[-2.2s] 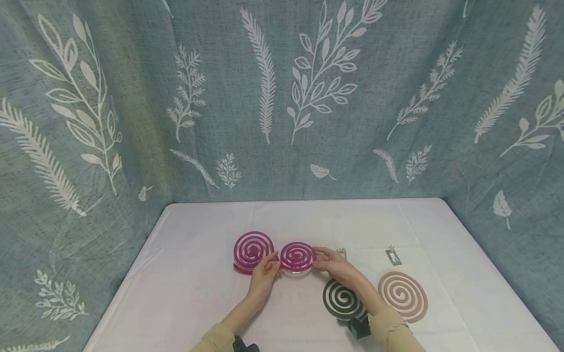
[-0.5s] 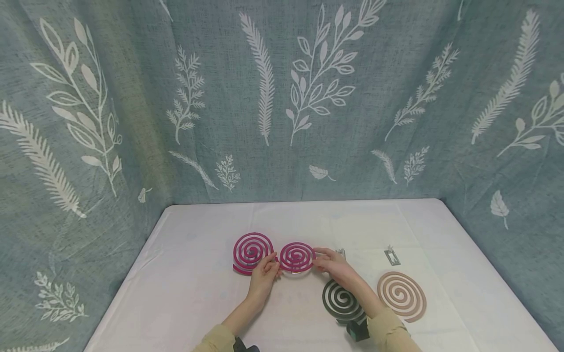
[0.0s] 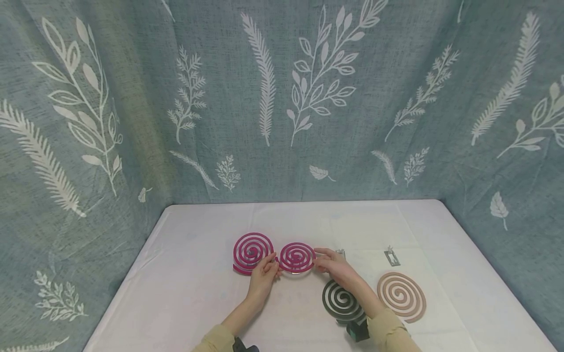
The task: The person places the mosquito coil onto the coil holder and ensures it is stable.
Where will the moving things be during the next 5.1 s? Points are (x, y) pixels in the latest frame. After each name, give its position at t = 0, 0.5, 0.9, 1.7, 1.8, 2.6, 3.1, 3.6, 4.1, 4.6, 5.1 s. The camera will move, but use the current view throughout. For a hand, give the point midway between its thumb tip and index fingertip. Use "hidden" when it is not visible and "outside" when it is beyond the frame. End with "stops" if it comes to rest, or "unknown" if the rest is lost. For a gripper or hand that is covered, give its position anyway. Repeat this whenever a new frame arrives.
left hand: (266, 256) (266, 256) (265, 257) (261, 250) (262, 249) (287, 256) (307, 275) (314, 289) stops
right hand: (302, 253) (303, 252) (303, 253) (306, 247) (307, 247) (332, 264) (344, 278) (347, 287) stops

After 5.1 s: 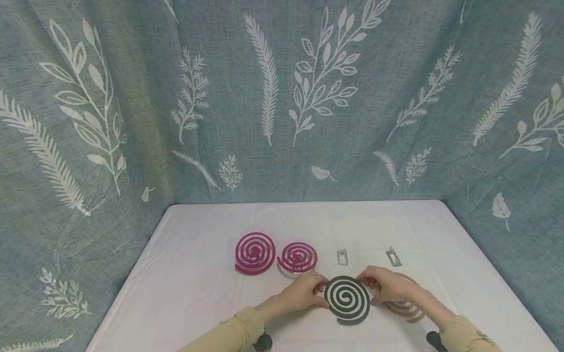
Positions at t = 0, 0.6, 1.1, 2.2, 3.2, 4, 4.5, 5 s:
dark green mosquito coil: (347, 298) (345, 294) (344, 293) (346, 266) (349, 243) (350, 241) (349, 245) (348, 246)
left hand: (317, 290) (316, 285) (315, 283) (313, 258) (316, 240) (318, 240) stops
right hand: (350, 290) (346, 290) (346, 288) (351, 260) (356, 243) (355, 241) (354, 244) (353, 245)

